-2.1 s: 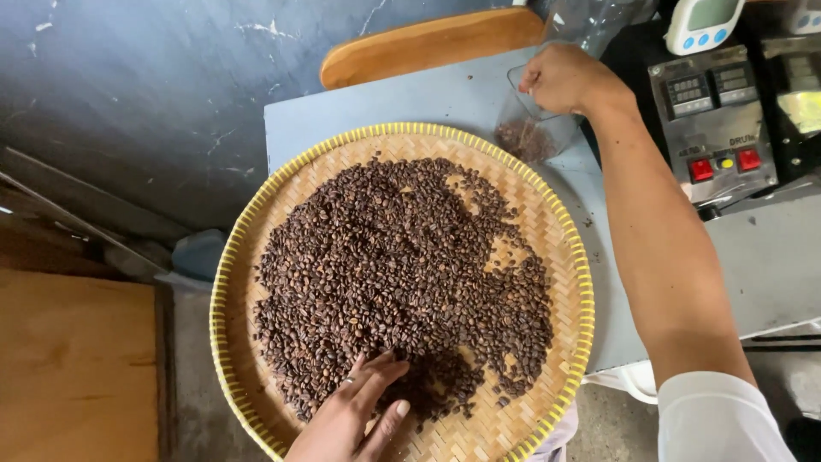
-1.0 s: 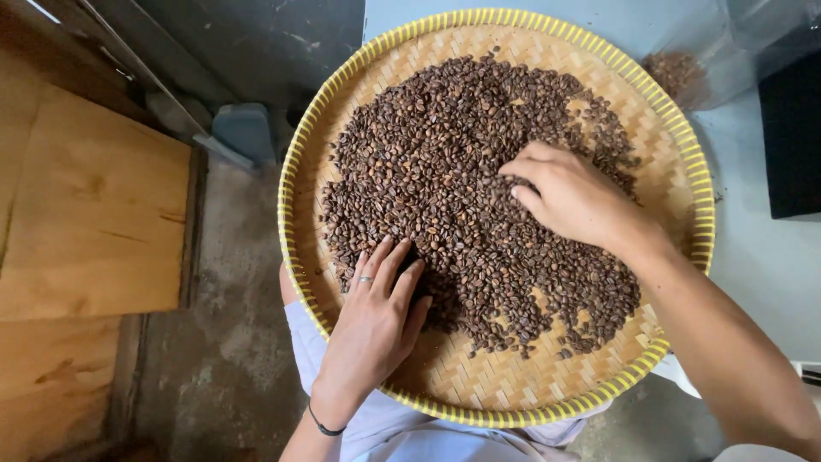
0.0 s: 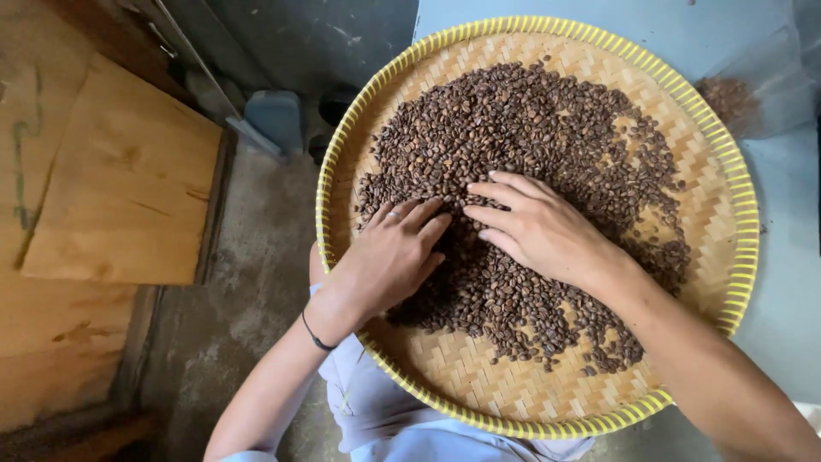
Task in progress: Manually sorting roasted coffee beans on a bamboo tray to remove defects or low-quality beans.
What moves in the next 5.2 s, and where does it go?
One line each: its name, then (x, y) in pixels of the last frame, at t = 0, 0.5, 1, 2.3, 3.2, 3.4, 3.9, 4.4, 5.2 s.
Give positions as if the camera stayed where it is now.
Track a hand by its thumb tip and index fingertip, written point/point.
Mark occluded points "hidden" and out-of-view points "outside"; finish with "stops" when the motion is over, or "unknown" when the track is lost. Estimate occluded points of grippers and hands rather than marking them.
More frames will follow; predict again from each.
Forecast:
left hand: (442, 261)/(449, 219) (451, 169)/(461, 156) (480, 145)/(484, 144) (514, 188)/(513, 181) (516, 190)/(523, 184) (518, 192)/(523, 183) (519, 192)/(524, 183) (519, 191)/(522, 183) (539, 181)/(549, 161)
right hand: (486, 232)/(466, 210) (560, 192)/(547, 179) (571, 178)/(560, 169) (555, 200)/(550, 194) (574, 176)/(565, 173) (573, 181)/(565, 178) (564, 188)/(556, 189) (556, 190)/(550, 187) (570, 170)/(564, 158)

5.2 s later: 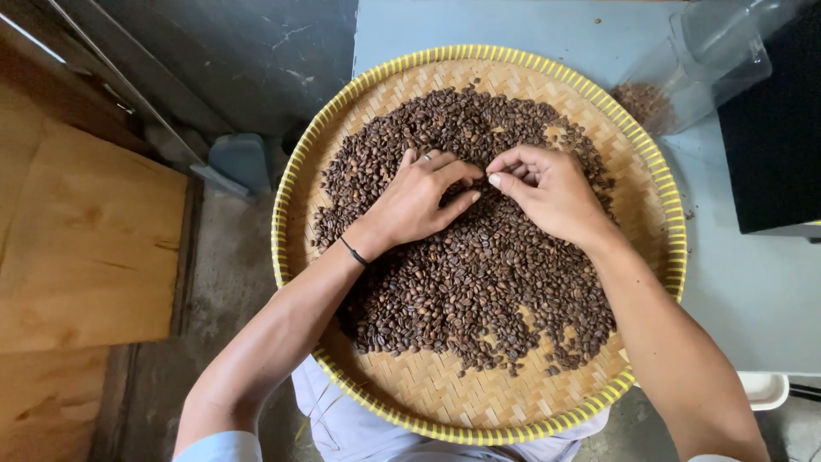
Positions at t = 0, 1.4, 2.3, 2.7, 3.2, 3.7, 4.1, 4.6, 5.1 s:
small handful of defective coffee beans: hidden hidden (446, 200) (441, 194) (436, 185) (430, 177) (445, 187) (437, 170) hidden
left hand: (475, 200)/(481, 181) (471, 195)/(469, 182) (462, 174)/(481, 187) (423, 156)/(444, 158) (395, 135)/(413, 131) (415, 120)/(459, 155) (428, 127)/(478, 166) (416, 114)/(458, 136) (507, 148)/(513, 133)
right hand: (499, 187)/(493, 177) (487, 194)/(478, 178) (472, 197)/(466, 189) (481, 150)/(472, 140) (460, 137)/(456, 128) (469, 158)/(461, 152) (487, 166)/(475, 158) (480, 170)/(484, 152) (519, 149)/(475, 153)

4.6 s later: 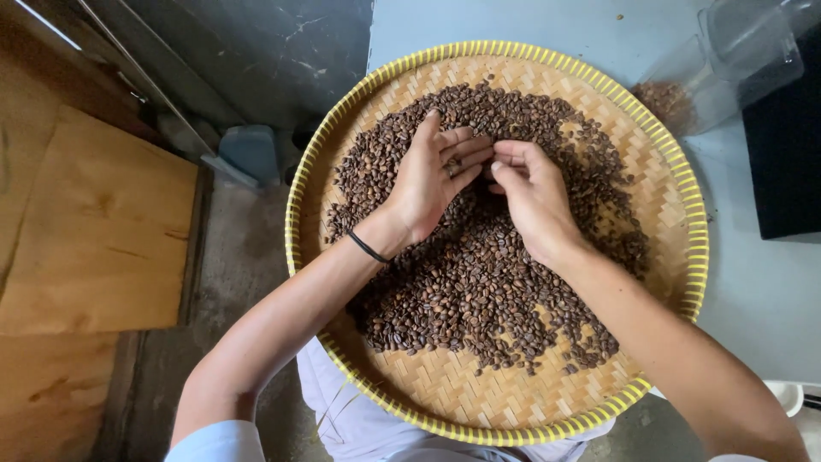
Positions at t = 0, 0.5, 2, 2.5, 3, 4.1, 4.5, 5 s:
left hand: (433, 109)/(474, 132) (529, 142)/(531, 128) (487, 249)/(496, 209) (485, 245)/(493, 206) (479, 248)/(486, 212) (477, 248)/(484, 210) (478, 249)/(485, 211) (479, 229)/(482, 206)
right hand: (496, 166)/(499, 148) (535, 144)/(489, 149) (679, 69)/(657, 62) (599, 186)/(575, 184) (582, 176)/(569, 178) (546, 186)/(543, 176) (563, 192)/(557, 179) (549, 189)/(540, 179)

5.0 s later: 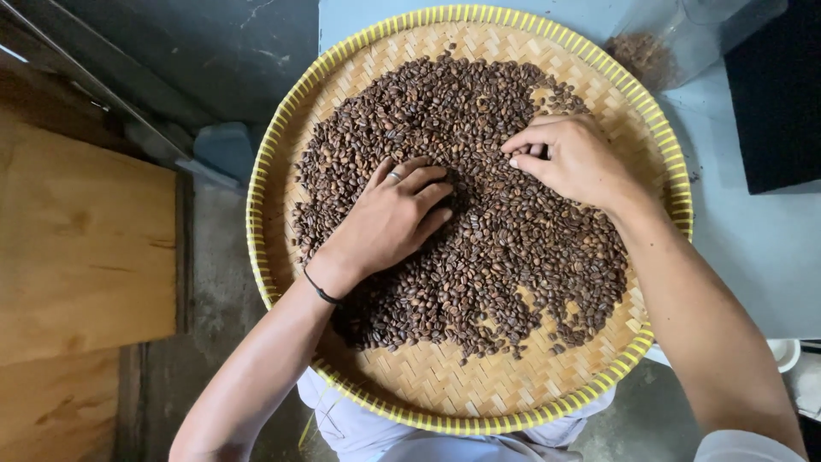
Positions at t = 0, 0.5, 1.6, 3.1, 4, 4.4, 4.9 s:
left hand: (449, 217)/(451, 191) (467, 169)/(472, 156) (477, 120)/(496, 125) (369, 97)/(386, 87) (391, 103)/(410, 106) (380, 98)/(388, 101) (335, 94)/(354, 86)
right hand: (521, 165)/(511, 156) (523, 163)/(512, 156) (499, 139)/(499, 122) (471, 146)/(459, 129) (456, 138)/(447, 129) (474, 141)/(463, 138) (476, 137)/(465, 133)

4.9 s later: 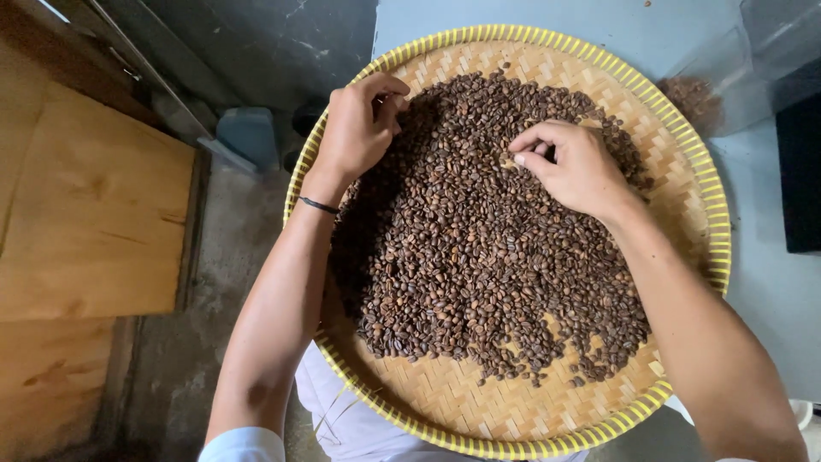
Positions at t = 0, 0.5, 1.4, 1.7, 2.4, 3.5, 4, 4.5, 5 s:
small handful of defective coffee beans: hidden hidden hidden (434, 145) (396, 119) hidden (457, 152) (453, 149) (449, 147)
left hand: (388, 100)/(408, 94) (402, 85)/(406, 87) (466, 130)/(489, 139) (437, 120)/(460, 121) (379, 79)/(410, 89) (445, 110)/(444, 134) (448, 106)/(481, 134) (453, 112)/(453, 140) (436, 101)/(466, 125)
right hand: (521, 160)/(510, 154) (512, 150)/(501, 143) (496, 141)/(490, 132) (527, 130)/(518, 120) (521, 132)/(512, 127) (545, 130)/(538, 119) (528, 138)/(524, 124) (535, 136)/(533, 128) (528, 138)/(525, 130)

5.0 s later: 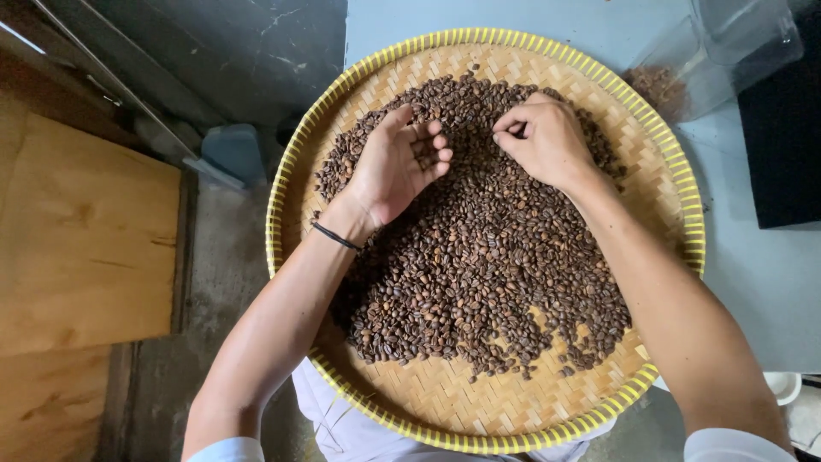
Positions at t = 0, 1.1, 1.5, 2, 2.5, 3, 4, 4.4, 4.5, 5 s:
small handful of defective coffee beans: (423, 151) (458, 161) (489, 165) (521, 150) hidden hidden hidden hidden hidden hidden
left hand: (406, 108)/(438, 129) (428, 104)/(482, 127) (467, 121)/(498, 113) (451, 107)/(460, 67) (433, 154)/(427, 110) (446, 160)/(439, 114) (450, 155)/(443, 115) (455, 152)/(447, 106) (460, 153)/(452, 113) (457, 279)/(459, 237)
right hand: (502, 137)/(499, 129) (497, 131)/(485, 123) (512, 112)/(478, 140) (533, 108)/(506, 127) (548, 90)/(570, 141) (537, 132)/(561, 180) (708, 21)/(687, 19) outside (693, 1)/(660, 1) (541, 124)/(522, 120)

